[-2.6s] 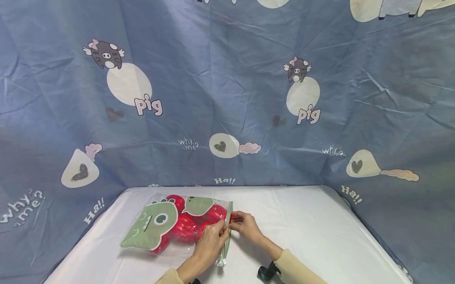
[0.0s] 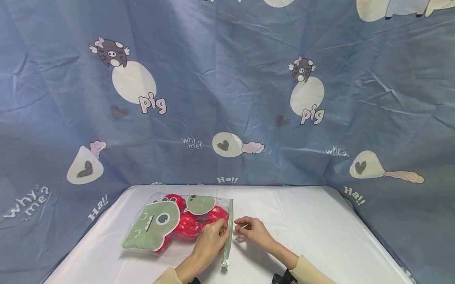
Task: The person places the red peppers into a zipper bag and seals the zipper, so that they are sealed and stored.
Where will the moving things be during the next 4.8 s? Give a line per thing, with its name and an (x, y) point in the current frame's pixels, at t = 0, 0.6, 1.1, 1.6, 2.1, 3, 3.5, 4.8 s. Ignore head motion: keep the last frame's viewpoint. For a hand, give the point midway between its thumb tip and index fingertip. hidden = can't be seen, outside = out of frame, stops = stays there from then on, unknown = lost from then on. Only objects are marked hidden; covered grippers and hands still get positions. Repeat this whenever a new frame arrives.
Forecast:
left hand: (223, 230) (220, 243) (226, 263) (222, 261) (222, 263) (220, 254) (220, 256) (224, 264)
right hand: (232, 226) (230, 238) (227, 250) (225, 255) (224, 259) (224, 256) (224, 256) (227, 240)

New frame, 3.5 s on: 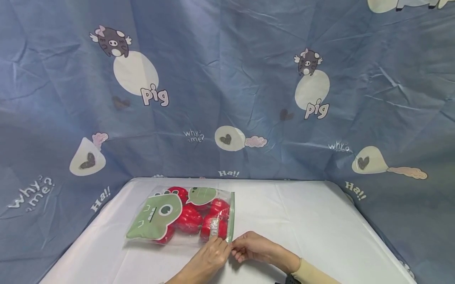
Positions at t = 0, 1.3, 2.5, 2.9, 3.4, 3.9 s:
left hand: (223, 249) (226, 257) (222, 254) (222, 255) (224, 260) (228, 272)
right hand: (226, 249) (229, 234) (228, 227) (226, 224) (227, 214) (232, 204)

